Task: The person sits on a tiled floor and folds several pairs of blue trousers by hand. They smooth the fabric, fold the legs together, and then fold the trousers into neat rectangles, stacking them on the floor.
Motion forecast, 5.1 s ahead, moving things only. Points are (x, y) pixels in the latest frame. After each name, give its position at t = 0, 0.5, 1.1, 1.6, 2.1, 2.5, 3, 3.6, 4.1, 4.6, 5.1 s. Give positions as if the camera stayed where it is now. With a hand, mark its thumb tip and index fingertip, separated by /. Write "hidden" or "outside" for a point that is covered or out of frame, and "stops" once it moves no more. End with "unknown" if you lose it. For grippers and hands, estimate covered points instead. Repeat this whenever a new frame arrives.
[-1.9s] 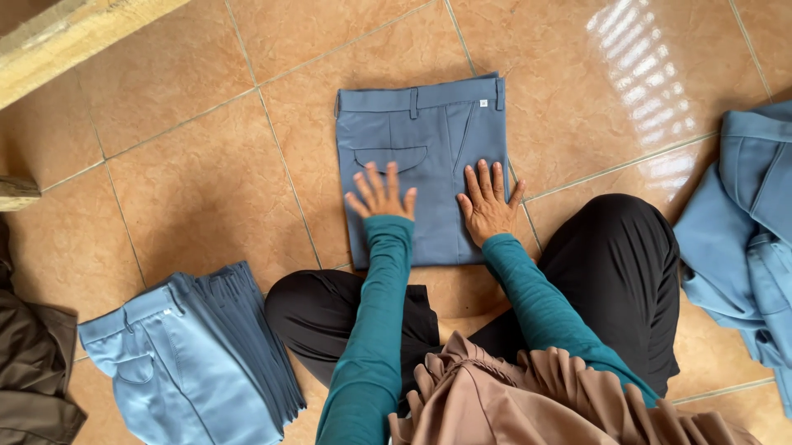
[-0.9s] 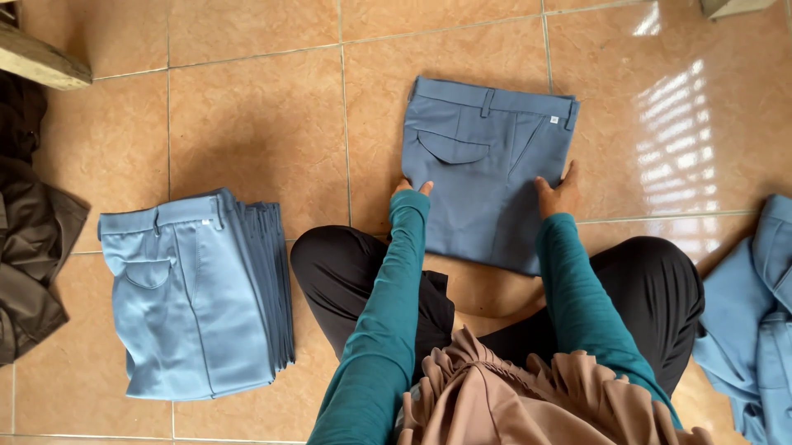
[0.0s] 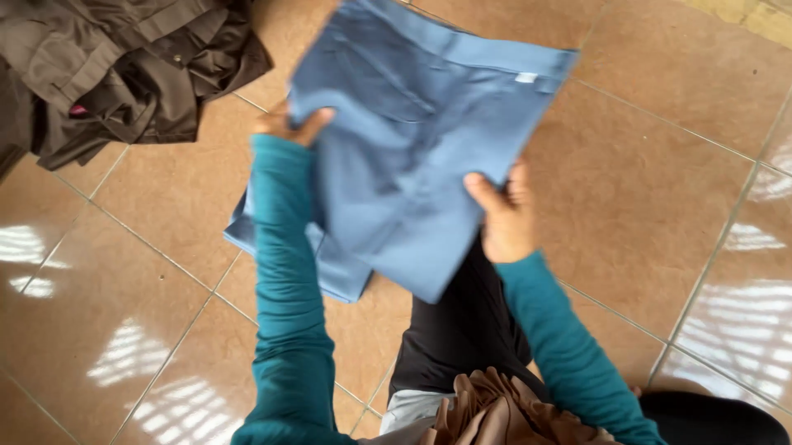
blue trousers: (415, 142) (342, 185) (469, 183) stops
left hand: (334, 113)/(316, 103) (283, 191)/(261, 183) (445, 187)/(434, 152) (477, 194)/(488, 173) (559, 226)/(537, 193) (599, 256)/(580, 222) outside (717, 403)/(749, 384) outside outside (728, 320)/(699, 285)
right hand: (459, 174)/(487, 144) (382, 219)/(399, 197) (466, 182)/(476, 162) (487, 196)/(501, 180) (561, 237)/(579, 227) (600, 259)/(622, 251) outside outside outside outside (742, 425)/(778, 425)

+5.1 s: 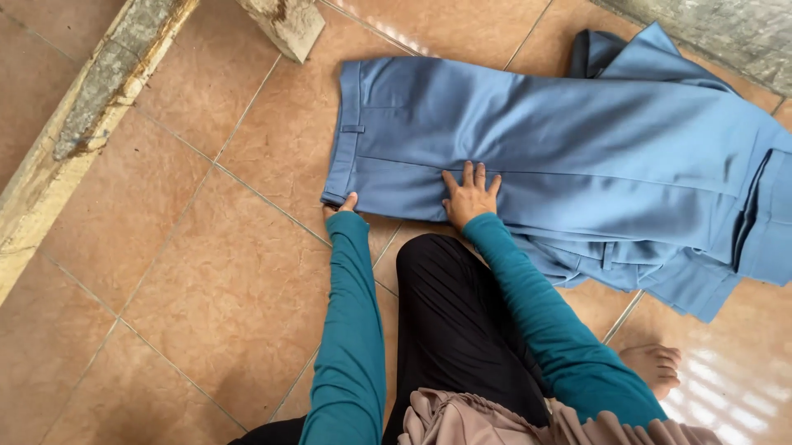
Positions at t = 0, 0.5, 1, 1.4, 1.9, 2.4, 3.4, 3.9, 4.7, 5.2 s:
blue trousers: (563, 155) (486, 165) (362, 219) (345, 227) (283, 307) (278, 306) (287, 293) (286, 291) (297, 282) (304, 277)
left hand: (361, 183)/(336, 192) (262, 233)/(255, 262) (175, 387)/(146, 427) (284, 282)/(258, 276) (224, 364)/(199, 366) (304, 270)/(279, 260) (344, 306)/(336, 303) (343, 314)/(341, 314) (365, 301)/(333, 281) (371, 259)/(365, 247)
right hand: (445, 203)/(445, 174) (358, 230)/(341, 203) (316, 275)/(301, 271) (326, 274)/(306, 269) (327, 275)/(308, 264) (373, 223)/(355, 203) (429, 165)/(425, 145) (437, 163)/(431, 150) (400, 149)/(404, 130) (334, 185)/(347, 138)

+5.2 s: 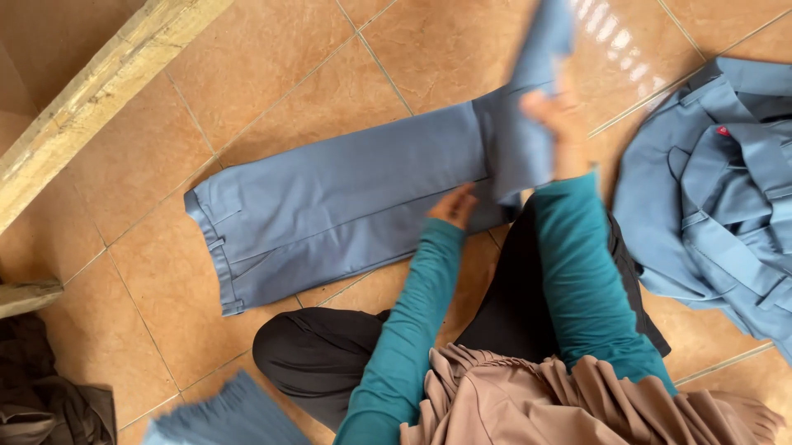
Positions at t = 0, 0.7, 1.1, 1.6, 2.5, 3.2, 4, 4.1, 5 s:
blue trousers: (396, 192) (353, 205) (346, 207) (343, 207) (346, 193) (369, 206) (389, 216) (384, 211) (379, 198)
left hand: (473, 200)/(471, 186) (347, 224)/(334, 215) (403, 206)/(390, 184) (412, 201)/(395, 178) (412, 251)/(357, 228) (436, 242)/(416, 211) (435, 258)/(431, 257) (406, 246)/(408, 249) (327, 246)/(305, 254)
right hand: (525, 101)/(553, 53) (472, 133)/(470, 118) (406, 191)/(401, 168) (404, 190)/(400, 162) (491, 157)/(515, 127) (480, 207)/(488, 166) (407, 235)/(411, 204) (403, 229)/(407, 200) (431, 193)/(432, 167)

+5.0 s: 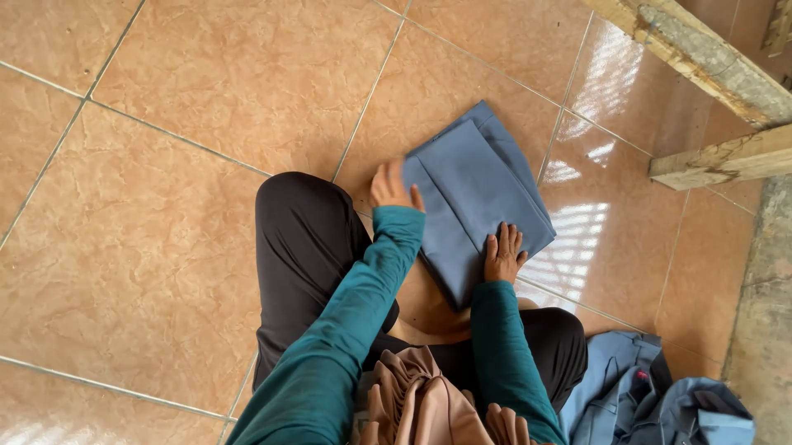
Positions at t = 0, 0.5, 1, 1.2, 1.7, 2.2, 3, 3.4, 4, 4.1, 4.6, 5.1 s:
blue trousers: (474, 200) (465, 202) (464, 201) (463, 202) (457, 202) (475, 196) (464, 205) (463, 199) (464, 194) (467, 193) (465, 203) (443, 211)
left hand: (411, 182)/(390, 166) (422, 221)/(412, 198) (433, 203)/(428, 179) (432, 202)/(429, 178) (432, 201)/(433, 176) (432, 199)/(435, 175) (433, 205)/(433, 180) (428, 204)/(429, 179) (429, 203)/(430, 180) (424, 199)/(422, 172) (408, 215)/(386, 201) (435, 223)/(396, 214)
right hand: (491, 235)/(505, 222) (492, 222)/(500, 202) (493, 230)/(509, 219) (502, 222)/(524, 215) (515, 188)/(533, 173) (437, 149)/(440, 124) (534, 203)/(556, 194) (472, 249)/(488, 232) (475, 241)/(491, 226) (474, 237)/(491, 222) (438, 279)/(462, 244) (465, 291)/(467, 248)

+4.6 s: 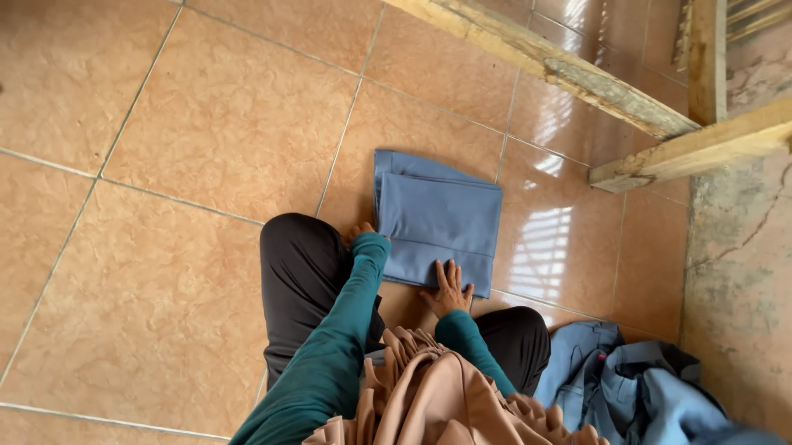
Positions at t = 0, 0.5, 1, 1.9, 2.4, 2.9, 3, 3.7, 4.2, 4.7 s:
blue trousers: (437, 222) (419, 233) (427, 214) (430, 210) (433, 210) (434, 213) (437, 212) (445, 216) (446, 210) (439, 220)
left hand: (389, 238)/(368, 228) (409, 245)/(376, 240) (439, 198)/(425, 176) (343, 233)/(340, 225) (355, 235)/(343, 232) (361, 239)/(337, 231) (362, 238)/(336, 230) (414, 227)/(417, 200) (408, 209)/(405, 186) (396, 214)/(366, 193)
right hand: (420, 294)/(437, 260) (446, 302)/(442, 262) (442, 275)/(454, 264) (447, 290)/(447, 282) (450, 291)/(449, 292) (459, 292)/(457, 294) (460, 282)/(458, 285) (472, 244)/(490, 232) (460, 238)/(476, 227) (471, 247)/(493, 234)

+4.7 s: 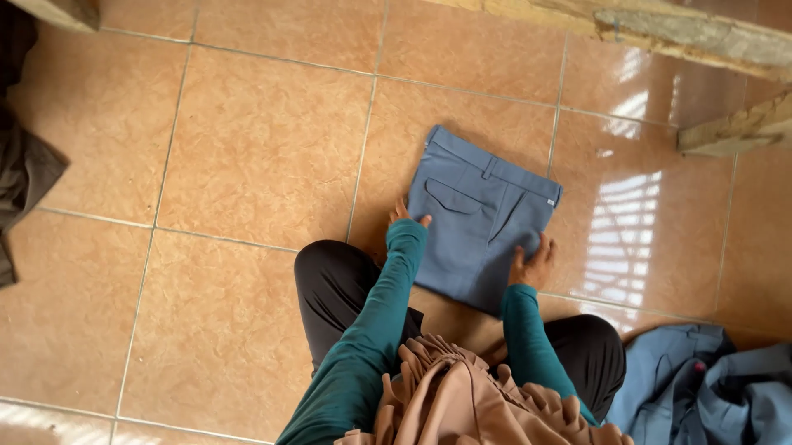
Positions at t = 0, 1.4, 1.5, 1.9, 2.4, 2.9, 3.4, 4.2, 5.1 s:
blue trousers: (476, 222) (224, 264) (223, 263) (227, 262) (218, 247) stops
blue trousers: hidden hidden hidden hidden hidden hidden hidden outside (700, 426)
left hand: (431, 218)/(397, 198) (172, 257)/(156, 255) (175, 262)/(155, 262) (195, 253)/(159, 247) (275, 222)/(260, 211) (321, 202)/(308, 187) (441, 221)/(435, 204) (652, 346)/(655, 335) (556, 214)/(529, 220)
right hand: (518, 247)/(543, 231) (271, 274)/(282, 256) (271, 281)/(282, 260) (281, 261)/(287, 244) (330, 219)/(341, 198) (381, 211)/(395, 192) (488, 240)/(505, 228) outside (633, 397)/(641, 384)

